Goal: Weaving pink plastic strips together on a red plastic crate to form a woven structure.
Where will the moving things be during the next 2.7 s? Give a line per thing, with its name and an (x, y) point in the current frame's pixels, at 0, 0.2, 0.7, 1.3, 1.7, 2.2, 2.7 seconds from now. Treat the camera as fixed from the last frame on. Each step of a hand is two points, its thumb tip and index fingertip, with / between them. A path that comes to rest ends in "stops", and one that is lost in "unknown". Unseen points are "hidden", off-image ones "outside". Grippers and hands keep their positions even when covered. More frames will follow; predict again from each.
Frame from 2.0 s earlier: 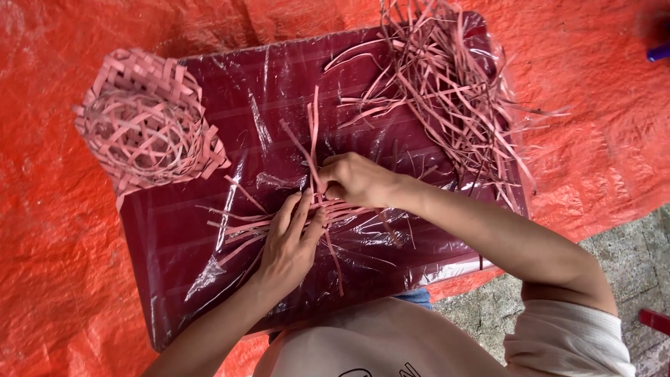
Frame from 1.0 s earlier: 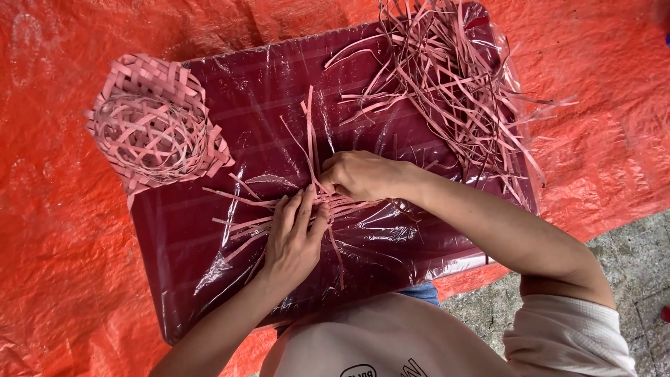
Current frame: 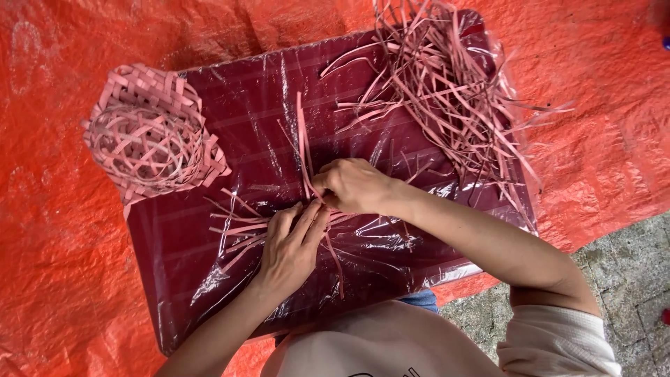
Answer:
right hand: (326, 205)/(328, 201) (325, 203)/(329, 198) (324, 204)/(329, 203) (479, 133)/(494, 101) (444, 162)/(463, 104) (452, 141)/(464, 87) (476, 65)/(477, 50)

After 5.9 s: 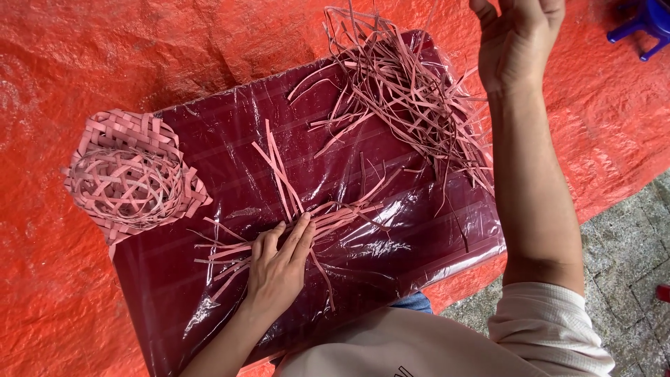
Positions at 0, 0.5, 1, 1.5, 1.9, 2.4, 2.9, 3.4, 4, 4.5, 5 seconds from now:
pink plastic strip: hidden hidden hidden hidden (404, 62) (452, 50) (494, 57) (422, 56) (359, 63) (477, 115) (386, 136)
right hand: outside outside (392, 67)/(385, 58) (395, 60)/(403, 62) (406, 77)/(397, 56) (448, 42)/(453, 40) (478, 58)/(490, 62) (435, 66)/(425, 70) (346, 53)/(324, 61) (465, 115)/(442, 98) (378, 157)/(404, 163)

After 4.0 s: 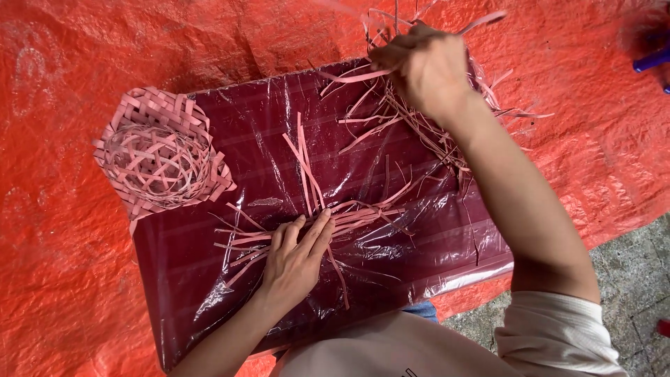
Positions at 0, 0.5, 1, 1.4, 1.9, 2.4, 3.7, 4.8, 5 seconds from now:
pink plastic strip: (403, 65) (513, 128) (430, 139) (298, 210) (319, 206) (319, 202) (333, 195) (323, 214) (330, 213)
right hand: (392, 53)/(369, 59) (500, 127)/(480, 108) (421, 159)/(444, 168) (300, 208)/(296, 217) (326, 206)/(323, 213) (322, 204)/(317, 209) (314, 188)/(306, 192) (331, 215)/(309, 193) (343, 212)/(338, 210)

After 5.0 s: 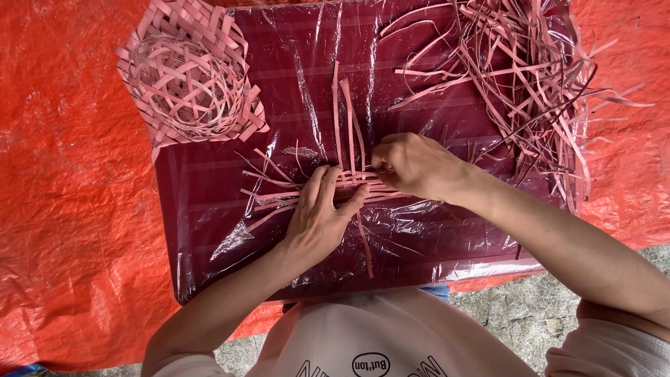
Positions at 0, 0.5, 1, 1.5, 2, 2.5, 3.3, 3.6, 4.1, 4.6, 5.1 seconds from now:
left hand: (344, 208)/(365, 190) (344, 206)/(368, 188) (356, 205)/(352, 187) (354, 205)/(353, 189) (358, 207)/(349, 182) (350, 201)/(345, 180) (359, 205)/(352, 178) (356, 203)/(341, 176) stops
right hand: (383, 175)/(377, 172) (369, 165)/(368, 169) (368, 168)/(361, 174) (368, 166)/(364, 172) (369, 171)/(365, 173) (371, 240)/(342, 224) (369, 174)/(362, 171) (369, 172)/(366, 170) (372, 173)/(367, 168) (368, 194)/(367, 168) (369, 201)/(365, 169)

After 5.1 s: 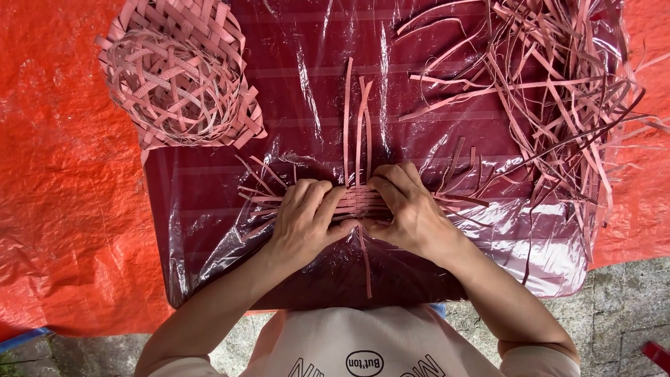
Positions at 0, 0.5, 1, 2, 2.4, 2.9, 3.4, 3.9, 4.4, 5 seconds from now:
right hand: (370, 220)/(368, 187) (371, 222)/(369, 188) (366, 217)/(362, 190) (361, 214)/(373, 183) (362, 215)/(372, 183) (361, 221)/(367, 182) (363, 219)/(367, 183) (359, 220)/(365, 185) (583, 159)/(544, 181) outside

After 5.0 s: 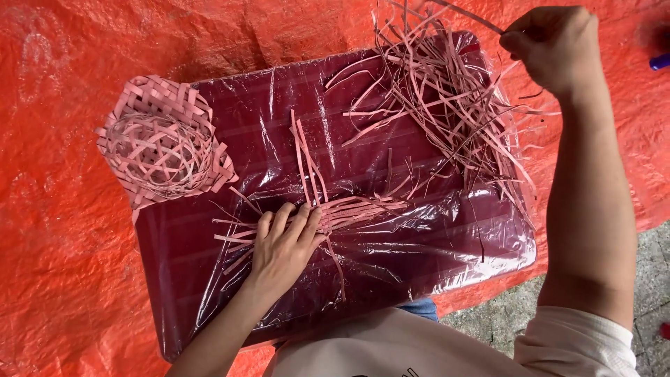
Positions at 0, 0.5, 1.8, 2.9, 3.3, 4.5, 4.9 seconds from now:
thin pink plastic strip: (492, 27) (574, 78) hidden hidden hidden hidden hidden
pink plastic strip: hidden hidden hidden (469, 58) (385, 136) (329, 146) (319, 159)
right hand: (507, 39)/(507, 34) outside/(571, 16) (501, 104)/(522, 81) (483, 60)/(473, 57) (402, 140)/(389, 138) (331, 158)/(326, 155) (323, 172)/(313, 169)

